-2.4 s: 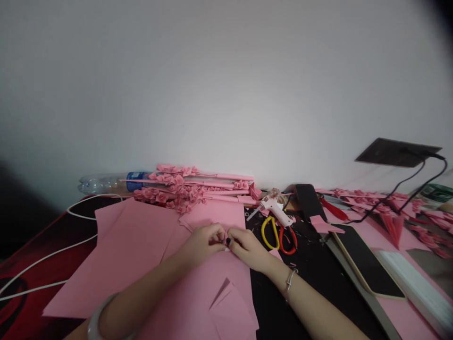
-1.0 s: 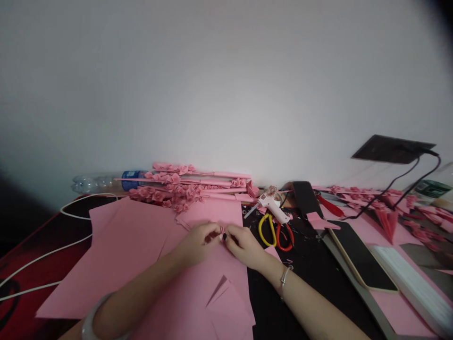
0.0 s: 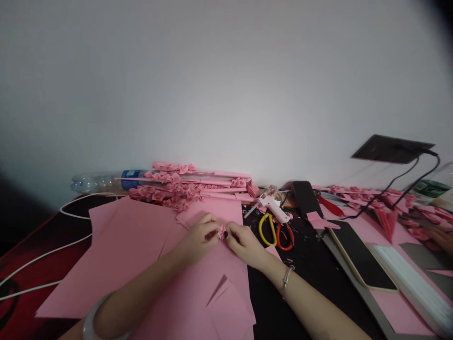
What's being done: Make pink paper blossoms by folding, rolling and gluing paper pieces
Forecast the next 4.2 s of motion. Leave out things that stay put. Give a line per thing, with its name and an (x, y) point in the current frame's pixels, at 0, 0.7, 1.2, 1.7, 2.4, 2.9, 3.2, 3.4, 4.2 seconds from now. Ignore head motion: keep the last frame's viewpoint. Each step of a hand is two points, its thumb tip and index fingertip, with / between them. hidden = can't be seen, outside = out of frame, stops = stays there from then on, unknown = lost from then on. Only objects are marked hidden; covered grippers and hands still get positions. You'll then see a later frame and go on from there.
small pink paper blossom: (222, 231) (223, 236) (222, 237) (224, 236) (223, 237) (223, 239) stops
left hand: (216, 236)/(217, 242) (219, 238)/(218, 245) (223, 235)/(217, 244) (226, 235)/(218, 244) (226, 234)/(218, 243) (225, 235)/(219, 243) (226, 237)/(219, 245) (226, 238)/(221, 246) (226, 241)/(223, 248)
right hand: (229, 237)/(232, 242) (229, 240)/(232, 245) (228, 241)/(228, 243) (229, 238)/(229, 247) (223, 232)/(228, 246) (224, 231)/(229, 247) (222, 230)/(229, 248) (221, 231)/(229, 248) (224, 228)/(229, 251)

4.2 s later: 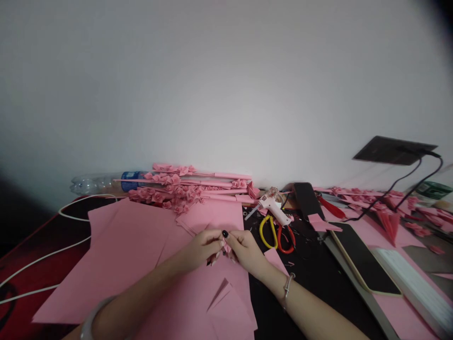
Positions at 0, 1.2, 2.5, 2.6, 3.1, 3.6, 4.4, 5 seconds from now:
left hand: (227, 243)/(223, 251) (230, 236)/(223, 252) (225, 234)/(221, 247) (226, 235)/(219, 249) (227, 236)/(219, 251) (227, 232)/(221, 252) (230, 235)/(221, 248) (226, 233)/(219, 246)
right hand: (224, 231)/(230, 254) (226, 234)/(231, 249) (229, 234)/(219, 233) (230, 234)/(222, 236) (228, 234)/(235, 248) (230, 235)/(235, 247) (228, 235)/(233, 250) (228, 229)/(234, 246)

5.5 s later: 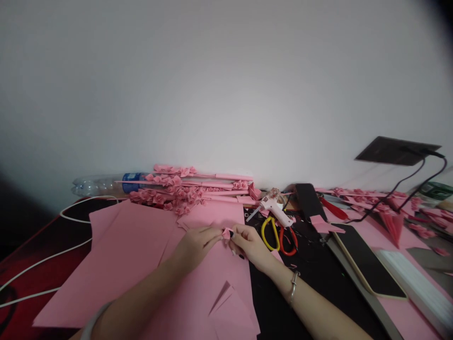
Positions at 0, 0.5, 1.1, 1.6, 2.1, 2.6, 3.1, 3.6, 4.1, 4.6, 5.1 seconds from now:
left hand: (221, 236)/(223, 241) (224, 231)/(222, 228) (222, 234)/(226, 231) (225, 237)/(226, 234) (227, 235)/(223, 228) (230, 242)/(224, 231) stops
right hand: (228, 231)/(233, 245) (228, 231)/(231, 243) (230, 236)/(236, 246) (229, 238)/(235, 247) (231, 234)/(230, 235) (227, 231)/(235, 238) stops

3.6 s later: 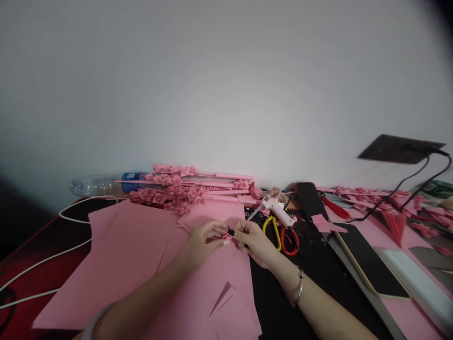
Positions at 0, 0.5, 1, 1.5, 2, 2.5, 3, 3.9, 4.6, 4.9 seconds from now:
left hand: (227, 241)/(227, 231) (229, 241)/(228, 231) (230, 243)/(228, 232) (230, 240)/(226, 232) (228, 239)/(224, 231) (228, 243)/(224, 240) stops
right hand: (230, 231)/(237, 236) (230, 233)/(239, 237) (232, 236)/(239, 239) (231, 232)/(239, 237) (228, 230)/(231, 232) (228, 234)/(235, 240) (224, 236)/(235, 240) (224, 238)/(235, 239) (224, 241)/(237, 242) (230, 229)/(241, 237)

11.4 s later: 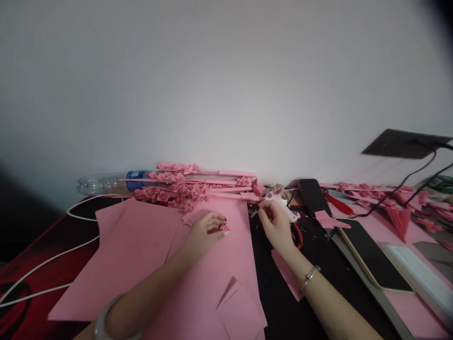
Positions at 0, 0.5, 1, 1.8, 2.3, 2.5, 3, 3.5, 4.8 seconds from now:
white hot glue gun: (276, 200) (276, 201) (285, 197) (253, 221) (253, 222) (253, 222) (253, 222) (262, 212) (275, 200)
right hand: (259, 208)/(258, 209) (280, 210)/(285, 199) (275, 206)/(276, 201) (251, 231)/(250, 228) (251, 230)/(252, 230) (252, 230)/(253, 232) (252, 230)/(250, 228) (257, 219)/(254, 219) (248, 232)/(242, 221)

